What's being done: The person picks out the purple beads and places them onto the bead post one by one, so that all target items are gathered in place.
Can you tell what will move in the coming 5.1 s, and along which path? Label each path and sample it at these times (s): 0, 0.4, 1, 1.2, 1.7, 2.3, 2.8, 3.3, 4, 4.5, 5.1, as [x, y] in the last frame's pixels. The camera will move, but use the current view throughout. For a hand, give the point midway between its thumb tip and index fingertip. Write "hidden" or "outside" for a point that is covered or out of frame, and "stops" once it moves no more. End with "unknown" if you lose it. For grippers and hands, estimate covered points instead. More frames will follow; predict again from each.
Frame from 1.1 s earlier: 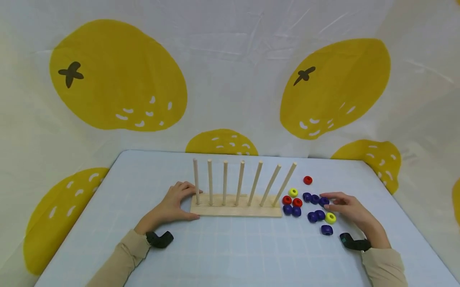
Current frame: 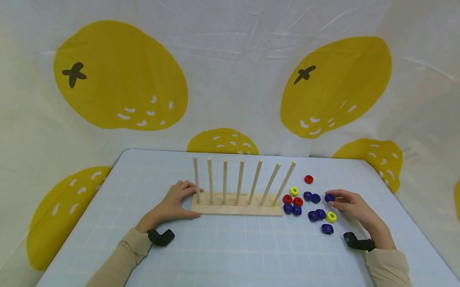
purple bead: [330, 198] [333, 195] [334, 190] [336, 188] [337, 182] [336, 174] [334, 167] [327, 158] [307, 149] [290, 144] [270, 135]
right hand: [328, 199] [331, 196] [333, 190] [335, 188] [337, 182] [336, 175] [333, 168] [326, 158] [305, 148] [289, 144] [268, 136]

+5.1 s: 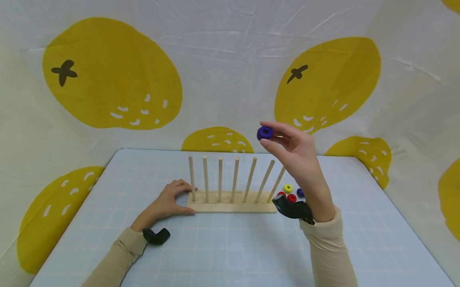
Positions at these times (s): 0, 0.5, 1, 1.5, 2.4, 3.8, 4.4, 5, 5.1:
purple bead: [264, 133] [244, 134] [226, 134] [207, 133] [190, 152] [194, 199] stops
right hand: [263, 134] [241, 136] [222, 136] [203, 134] [186, 155] [189, 146] [205, 138] [230, 146] [234, 148]

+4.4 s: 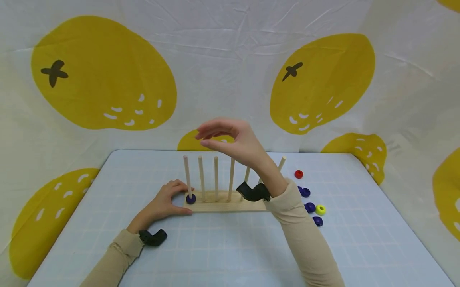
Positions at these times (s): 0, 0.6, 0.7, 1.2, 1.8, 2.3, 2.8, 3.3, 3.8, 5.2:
right hand: [199, 138] [225, 146] [229, 147] [263, 151] [302, 154] [314, 161] [313, 174] [307, 190] stops

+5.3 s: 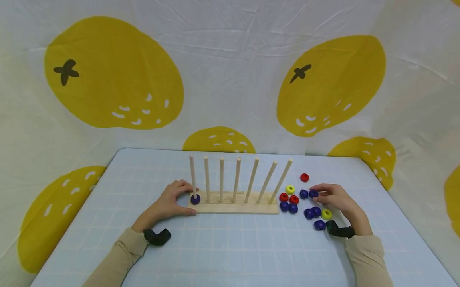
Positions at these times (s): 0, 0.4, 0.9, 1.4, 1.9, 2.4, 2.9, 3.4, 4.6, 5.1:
purple bead: [313, 194] [315, 189] [313, 184] [309, 178] [304, 172] [304, 166] [303, 153] [292, 145] [251, 139] [235, 138]
right hand: [312, 196] [313, 191] [313, 185] [307, 178] [304, 173] [303, 166] [302, 152] [291, 145] [247, 140] [231, 140]

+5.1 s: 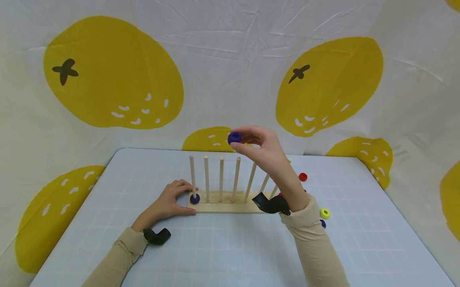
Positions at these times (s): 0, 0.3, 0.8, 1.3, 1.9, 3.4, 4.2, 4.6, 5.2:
purple bead: [234, 138] [224, 138] [203, 138] [191, 147] [191, 151] [194, 196] stops
right hand: [231, 140] [220, 139] [198, 139] [187, 149] [188, 153] [190, 151] [216, 152] [240, 161] [271, 170]

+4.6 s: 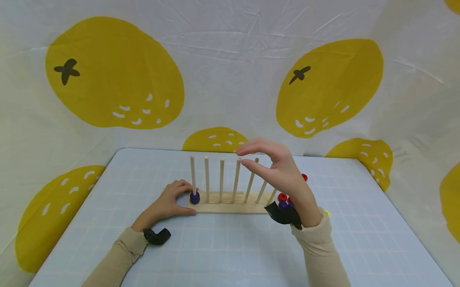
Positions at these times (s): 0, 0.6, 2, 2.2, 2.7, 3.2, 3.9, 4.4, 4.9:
purple bead: [302, 193] [302, 193] [302, 193] [302, 193] [302, 192] [301, 192] [302, 190] [302, 188] [300, 183]
right hand: [240, 161] [272, 171] [302, 186] [301, 192] [301, 196] [301, 196] [300, 194] [299, 190] [298, 183]

